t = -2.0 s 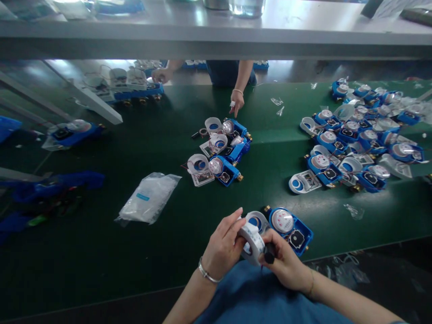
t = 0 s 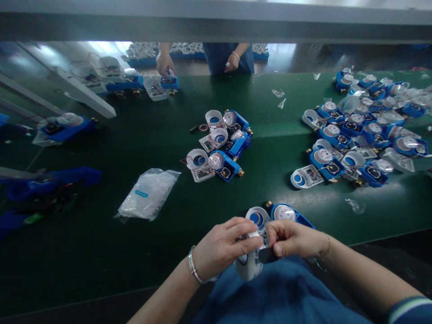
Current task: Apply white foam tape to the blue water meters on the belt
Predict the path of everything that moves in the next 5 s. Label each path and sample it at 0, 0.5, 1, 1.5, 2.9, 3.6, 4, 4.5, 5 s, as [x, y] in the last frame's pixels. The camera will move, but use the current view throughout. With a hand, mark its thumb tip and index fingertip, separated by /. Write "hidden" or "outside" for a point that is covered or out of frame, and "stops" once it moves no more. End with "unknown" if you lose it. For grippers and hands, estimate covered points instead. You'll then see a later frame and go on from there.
white foam tape roll: [248, 258] [263, 260] [271, 254] [282, 258] [271, 238] [271, 241] stops
black cylindrical battery: [267, 255] [264, 228] [275, 220] [294, 230] [304, 216] hidden hidden hidden hidden
left hand: [249, 249]/[261, 245] [249, 243]/[257, 227] [262, 239]/[274, 225] [282, 245]/[291, 237] [272, 226]/[280, 227] [272, 229]/[279, 229] stops
right hand: [276, 255]/[275, 250] [273, 235]/[272, 235] [283, 226]/[286, 227] [301, 238]/[307, 239] [305, 214]/[307, 220] [292, 199]/[293, 208] [293, 200]/[291, 204] [294, 201]/[292, 206] [295, 205]/[291, 196]

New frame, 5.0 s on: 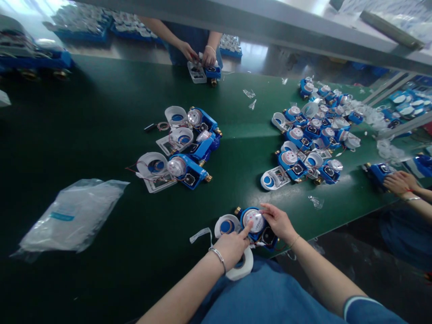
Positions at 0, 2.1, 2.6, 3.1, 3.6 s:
white foam tape roll: [239, 262] [242, 204] [239, 195] stops
blue water meter with white cover: [258, 227] [248, 231] [244, 223] [243, 227] [244, 227]
left hand: [240, 248]/[247, 246] [241, 200]/[238, 204] [236, 194]/[232, 198] stops
right hand: [265, 215]/[261, 205] [256, 218]/[257, 220] [252, 214]/[258, 217] [254, 219]/[260, 222] [258, 226]/[254, 228]

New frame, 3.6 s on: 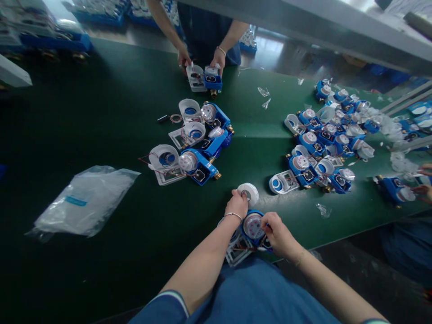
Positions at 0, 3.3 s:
blue water meter with white cover: [257, 231] [286, 173]
blue water meter with white cover: [198, 167] [207, 211]
right hand: [268, 230]/[265, 233] [219, 214]/[216, 206]

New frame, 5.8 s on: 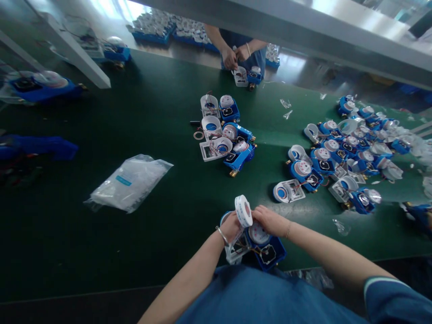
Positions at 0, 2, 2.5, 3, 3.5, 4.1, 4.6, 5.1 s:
white foam tape roll: [244, 212] [164, 269] [223, 276] [241, 281] [264, 287] [257, 276] [245, 286] [245, 286]
blue water meter with white cover: [265, 245] [278, 248] stops
black cylindrical battery: hidden hidden hidden [243, 257] [278, 247] [294, 262] [271, 286] [278, 299]
left hand: [249, 212]/[252, 210] [186, 259]/[197, 247] [232, 266]/[237, 263] unknown
right hand: [259, 222]/[253, 222] [239, 248]/[240, 245] unknown

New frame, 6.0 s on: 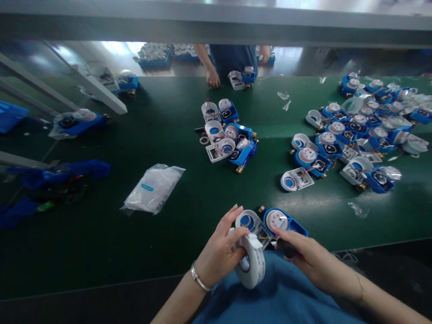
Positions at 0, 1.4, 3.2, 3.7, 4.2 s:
white foam tape roll: [250, 261] [258, 239] [249, 215] [227, 218] hidden
blue water meter with white cover: [283, 226] [284, 222] [362, 176] [371, 180] [371, 180]
blue water meter with white cover: [243, 152] [243, 152] [243, 152] [243, 152] [246, 186]
black cylindrical battery: [286, 248] [306, 231] hidden hidden hidden
left hand: [242, 243]/[249, 236] [257, 229]/[269, 226] [255, 213]/[257, 198] [233, 213]/[231, 207] unknown
right hand: [288, 258]/[271, 235] [308, 228]/[309, 233] [358, 180]/[363, 180] [278, 145]/[278, 144] [250, 193]/[249, 187]

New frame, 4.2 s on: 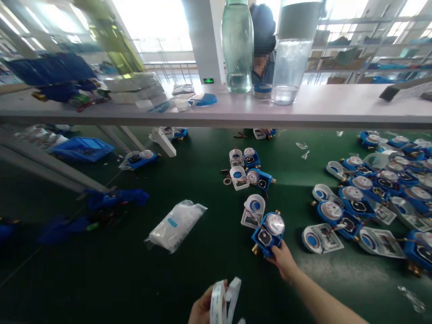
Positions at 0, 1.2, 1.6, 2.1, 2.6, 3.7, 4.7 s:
white foam tape roll: hidden outside outside outside outside outside [308, 279]
blue water meter with white cover: [269, 234] [301, 308] [301, 308] [301, 308] [301, 308] [301, 308] [312, 289]
black cylindrical battery: hidden [262, 270] outside outside outside [271, 320] hidden
right hand: [273, 243]/[273, 235] [262, 267]/[259, 249] outside outside outside outside [331, 320]/outside

